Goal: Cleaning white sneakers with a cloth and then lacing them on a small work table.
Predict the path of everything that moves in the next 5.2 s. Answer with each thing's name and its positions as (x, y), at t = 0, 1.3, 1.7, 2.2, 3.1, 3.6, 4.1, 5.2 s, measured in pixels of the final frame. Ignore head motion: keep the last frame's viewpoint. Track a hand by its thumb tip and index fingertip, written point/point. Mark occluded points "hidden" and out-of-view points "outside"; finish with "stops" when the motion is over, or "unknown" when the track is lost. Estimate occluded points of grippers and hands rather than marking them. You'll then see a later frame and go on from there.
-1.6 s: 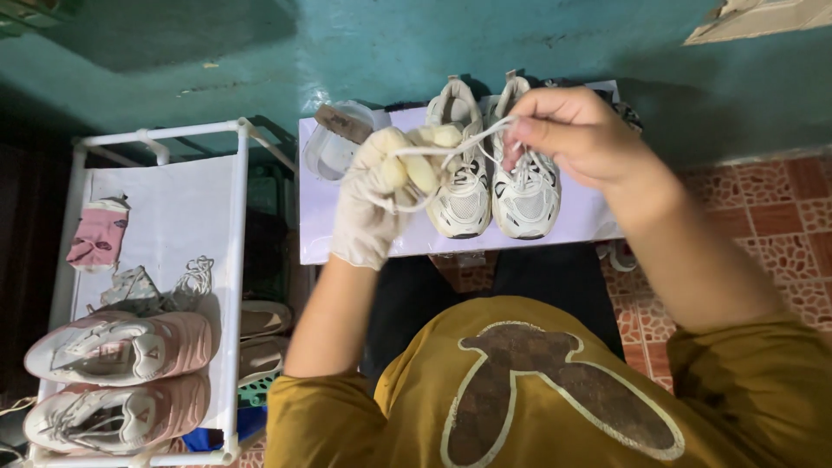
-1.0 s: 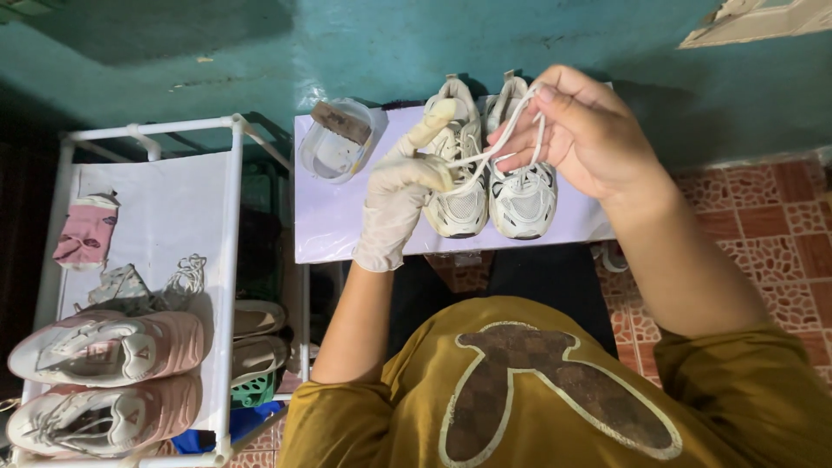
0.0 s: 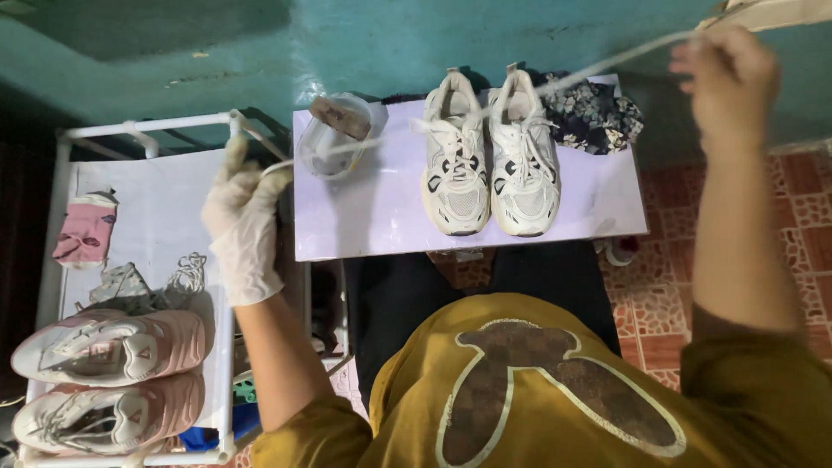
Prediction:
white shoelace: (458, 122) (465, 134) (468, 137) (471, 129) (463, 124) (468, 127) (467, 125) (467, 110)
left hand: (287, 174)/(253, 147) (391, 159)/(394, 159) (443, 159)/(437, 160) (431, 156)/(427, 158) (471, 113)/(469, 112) (457, 112)/(458, 108) (471, 123)/(469, 117) (465, 117)/(464, 125)
right hand: (691, 42)/(684, 52) (543, 125)/(547, 119) (494, 152)/(496, 143) (550, 106)/(543, 118) (461, 117)/(460, 102) (485, 92)/(477, 81) (464, 125)/(470, 96) (477, 108)/(468, 93)

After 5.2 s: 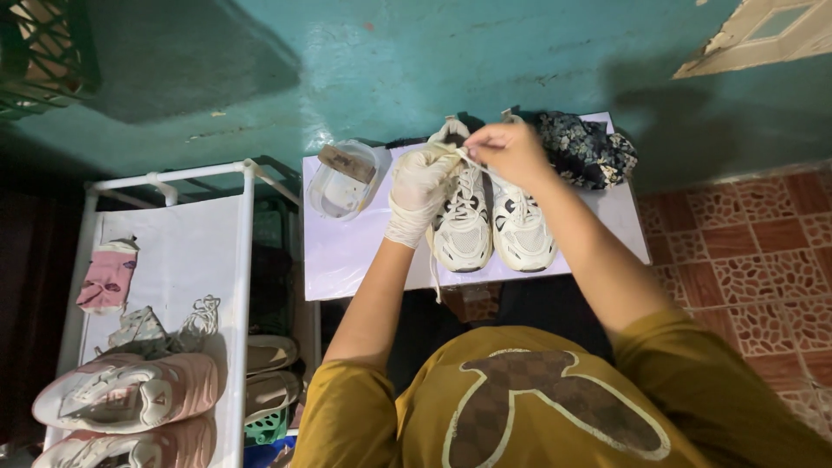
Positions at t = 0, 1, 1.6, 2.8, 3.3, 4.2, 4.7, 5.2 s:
dark floral cloth: (588, 149) (588, 149) (588, 149) (581, 139) (600, 136) (491, 177) (507, 178) (592, 210)
white shoelace: (462, 159) (461, 171) (461, 176) (463, 191) stops
left hand: (463, 159)/(462, 166) (404, 220)/(399, 213) (389, 235)/(387, 232) (476, 179)/(452, 149) (479, 261)/(411, 189) (489, 276)/(432, 204) (492, 278)/(436, 204) (528, 256)/(495, 207)
right hand: (474, 150)/(464, 137) (525, 108)/(517, 106) (521, 116)/(522, 113) (549, 169)/(563, 144) (560, 164)/(572, 136) (483, 187)/(500, 154) (516, 181)/(523, 141) (585, 167)/(605, 157)

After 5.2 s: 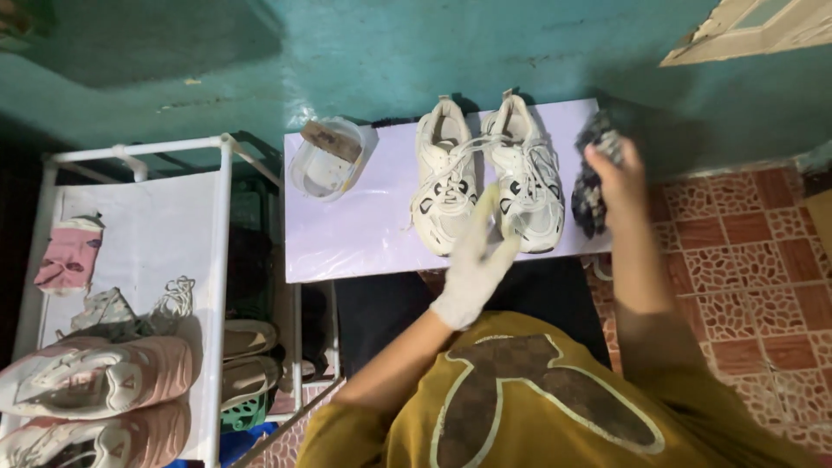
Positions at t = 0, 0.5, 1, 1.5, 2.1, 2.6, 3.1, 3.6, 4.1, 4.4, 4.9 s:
white sneaker with black accents: (445, 178) (445, 178) (456, 185) (450, 177) (443, 179) (441, 179) (442, 169) (443, 169) (443, 177) (440, 158) (436, 170)
white sneaker with black accents: (526, 175) (555, 160) stops
dark floral cloth: (593, 178) (603, 187) (640, 193) (590, 146) (473, 108) (422, 102) (444, 95) (488, 117) (496, 155) (457, 206) (455, 192)
left hand: (519, 234)/(487, 183) (557, 204)/(533, 157) (469, 147)/(457, 112) (468, 210)/(457, 173) (458, 212)/(453, 196) (455, 213)/(450, 195) (457, 211)/(450, 195) (462, 213)/(438, 186) (444, 211)/(393, 166) (402, 223)/(386, 198) (386, 224)/(377, 205)
right hand: (576, 147)/(596, 138) (588, 156)/(605, 147) (690, 147)/(658, 137) (572, 123)/(606, 107) (473, 86)/(473, 96) (405, 99)/(433, 101) (440, 95)/(451, 88) (455, 126)/(490, 93) (469, 148)/(495, 130) (425, 244)/(415, 209) (434, 204)/(453, 198)

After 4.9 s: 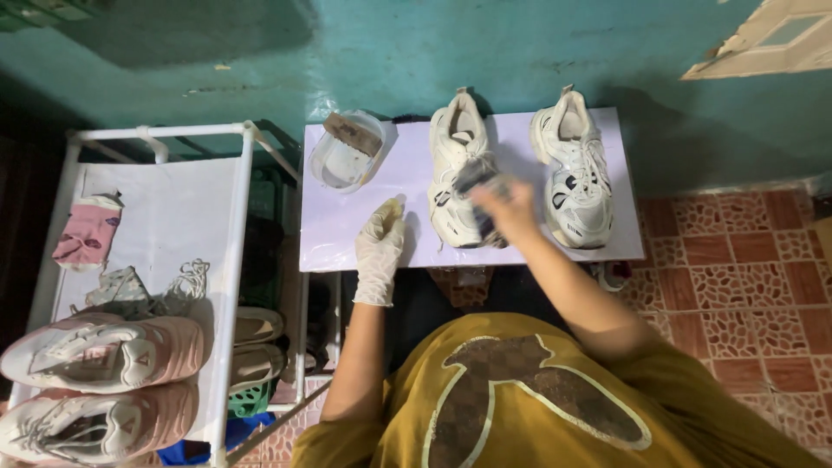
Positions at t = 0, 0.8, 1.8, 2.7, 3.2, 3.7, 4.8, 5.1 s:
white sneaker with black accents: (459, 166) (466, 170) (468, 176) (463, 187) (465, 160) (467, 162) (476, 167) (476, 170)
dark floral cloth: (478, 189) (530, 141) (485, 103) (469, 116) (478, 213) (467, 200) (487, 226) (521, 218)
left hand: (406, 217)/(397, 199) (484, 223)/(425, 175) (483, 227)/(425, 179) (484, 223)/(400, 180) (421, 228)/(388, 180) (443, 234)/(409, 176) (443, 231)/(437, 177) (445, 232)/(439, 176)
right hand: (455, 200)/(474, 195) (512, 126)/(532, 118) (475, 120)/(439, 110) (410, 157)/(433, 142) (439, 253)/(438, 222) (456, 215)/(470, 201) (472, 251)/(488, 215) (510, 228)/(516, 206)

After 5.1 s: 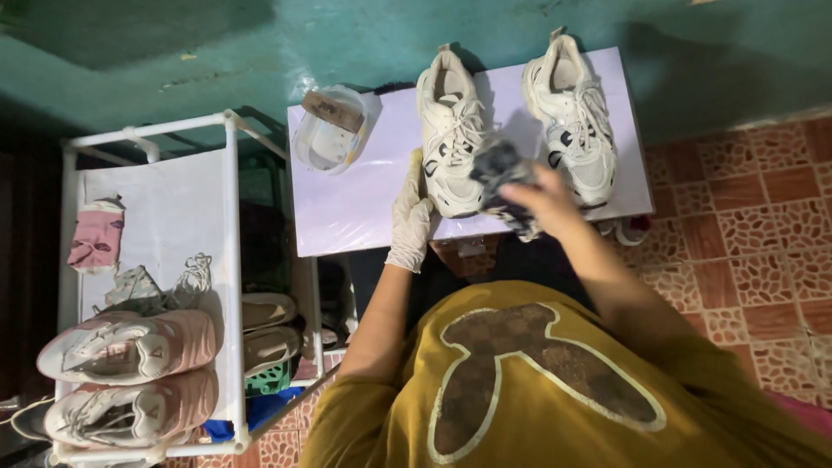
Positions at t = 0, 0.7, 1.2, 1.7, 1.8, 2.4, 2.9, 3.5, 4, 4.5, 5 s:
white sneaker with black accents: (454, 134) (455, 131) (457, 129) (470, 133) (467, 136) (434, 165) (452, 160) (457, 154) (453, 148) (448, 159) (458, 164)
dark floral cloth: (504, 182) (468, 196) (474, 191) (536, 182) (564, 187) (466, 82) (497, 59) (464, 174) (450, 214) (484, 166) (432, 81)
left hand: (427, 203)/(415, 145) (428, 187)/(417, 146) (426, 197)/(410, 151) (478, 137)/(446, 83) (492, 131)/(456, 95) (430, 137)/(414, 145) (447, 133)/(432, 138) (454, 135)/(442, 140) (435, 137)/(426, 142) (435, 135)/(428, 141) (456, 132)/(448, 139)
right hand: (493, 193)/(499, 169) (446, 212)/(451, 198) (462, 222)/(459, 192) (555, 163)/(535, 157) (596, 149)/(562, 143) (457, 77)/(474, 63) (490, 30)/(497, 31) (463, 163)/(475, 163) (431, 263)/(426, 224) (474, 151)/(496, 142) (422, 73)/(435, 68)

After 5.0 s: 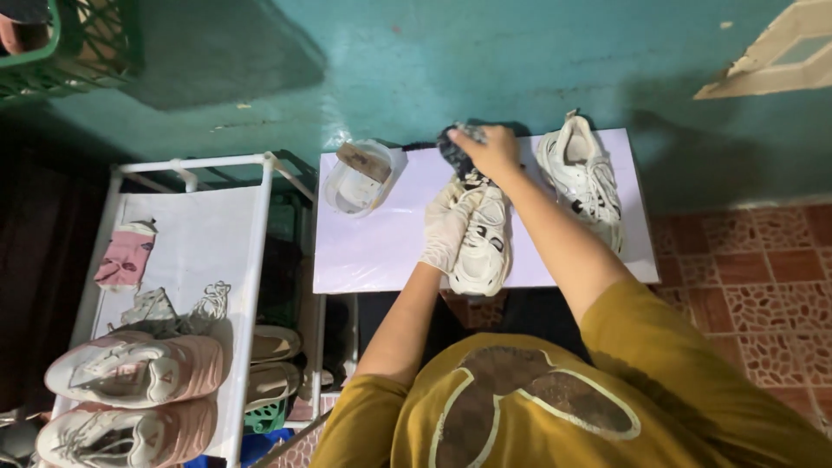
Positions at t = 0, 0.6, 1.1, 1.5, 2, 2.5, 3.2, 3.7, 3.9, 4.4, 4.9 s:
white sneaker with black accents: (481, 224) (490, 227) (480, 218) (474, 214) (481, 203) (481, 200) (462, 208) (467, 193) (466, 213) (466, 189) (465, 231)
dark floral cloth: (462, 147) (487, 150) (522, 190) (504, 219) (472, 261) (498, 252) (567, 211) (444, 241) (525, 170) (448, 236) (458, 171)
left hand: (481, 194)/(474, 200) (483, 201)/(476, 206) (499, 287)/(436, 193) (501, 306)/(433, 221) (488, 297)/(429, 219) (488, 290)/(436, 216) (471, 250)/(455, 240) (467, 279)/(457, 276) (486, 287)/(467, 249) (494, 297)/(438, 222) (490, 279)/(434, 214)
right hand: (453, 139)/(465, 135) (467, 157)/(486, 148) (491, 212)/(526, 178) (486, 225)/(512, 203) (458, 283)/(460, 263) (469, 268)/(504, 225) (545, 220)/(582, 188) (435, 242)/(452, 236) (527, 159)/(536, 164) (438, 239)/(456, 233) (447, 190)/(452, 174)

